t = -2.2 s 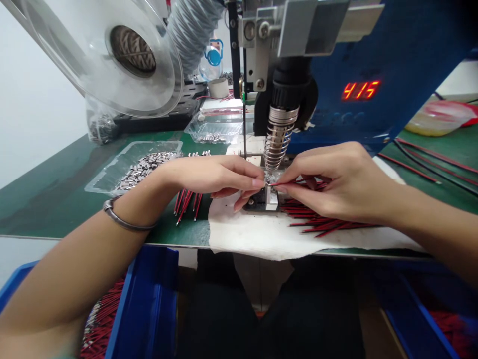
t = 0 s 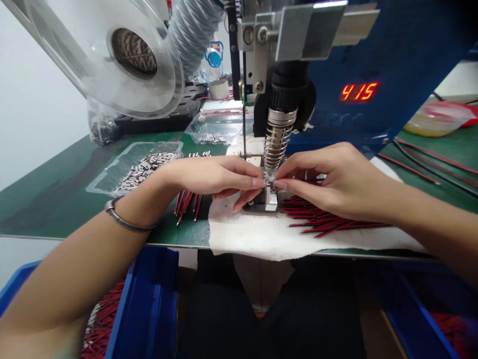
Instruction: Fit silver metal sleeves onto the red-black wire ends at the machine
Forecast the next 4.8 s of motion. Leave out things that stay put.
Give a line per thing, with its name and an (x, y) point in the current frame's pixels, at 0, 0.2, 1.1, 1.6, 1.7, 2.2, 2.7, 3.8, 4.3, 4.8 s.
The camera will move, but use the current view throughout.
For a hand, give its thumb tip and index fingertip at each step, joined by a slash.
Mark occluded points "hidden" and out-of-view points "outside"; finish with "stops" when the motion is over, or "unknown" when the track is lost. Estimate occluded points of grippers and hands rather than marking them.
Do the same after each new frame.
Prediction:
left hand: (269, 188)/(245, 206) (270, 187)/(244, 205) (254, 162)/(229, 166) (253, 161)/(230, 170) (253, 162)/(230, 169) (253, 162)/(228, 168) (252, 162)/(229, 165) stops

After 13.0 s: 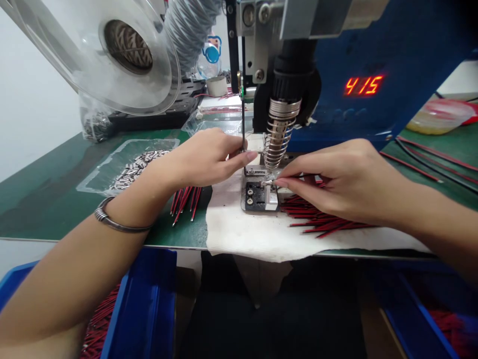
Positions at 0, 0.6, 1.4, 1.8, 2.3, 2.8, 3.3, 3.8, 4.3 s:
red-black wire: (290, 177) (288, 179) (293, 179) (292, 181) (285, 192) stops
silver metal sleeve: (266, 182) (265, 183) (268, 184) (263, 186) (263, 197) (263, 194) (262, 196) stops
right hand: (282, 181)/(281, 186) (284, 183)/(280, 188) (286, 183)/(284, 186) (283, 183)/(283, 186) (287, 186)/(287, 195) (284, 190)/(283, 196) (284, 190)/(282, 198) (286, 190)/(288, 201) (283, 190)/(287, 200)

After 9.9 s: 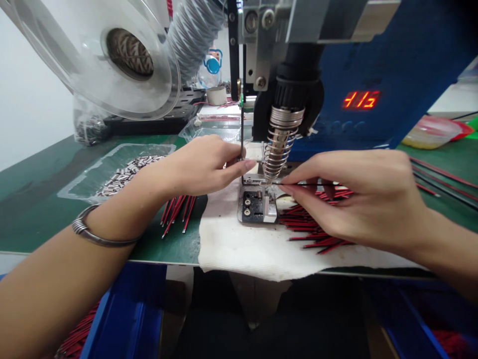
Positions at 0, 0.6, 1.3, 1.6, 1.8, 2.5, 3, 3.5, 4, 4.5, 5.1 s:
silver metal sleeve: (266, 183) (265, 184) (266, 186) (266, 188) (264, 192) (264, 193) (262, 188) (265, 187) (265, 189) (265, 188) (267, 185)
left hand: (252, 165)/(227, 176) (253, 165)/(227, 176) (253, 166)/(227, 176) (253, 167)/(228, 177) (253, 168)/(229, 176) (256, 170)/(228, 174) (255, 195)/(239, 178) (257, 198)/(242, 176) (255, 201)/(242, 176) (256, 200)/(241, 177) (251, 195)/(241, 175)
right hand: (292, 184)/(292, 193) (292, 184)/(290, 193) (292, 184)/(289, 191) (290, 188)/(286, 194) (291, 190)/(281, 197) (288, 192)/(280, 202) (294, 185)/(279, 196) (294, 184)/(281, 194) (293, 185)/(287, 195) stops

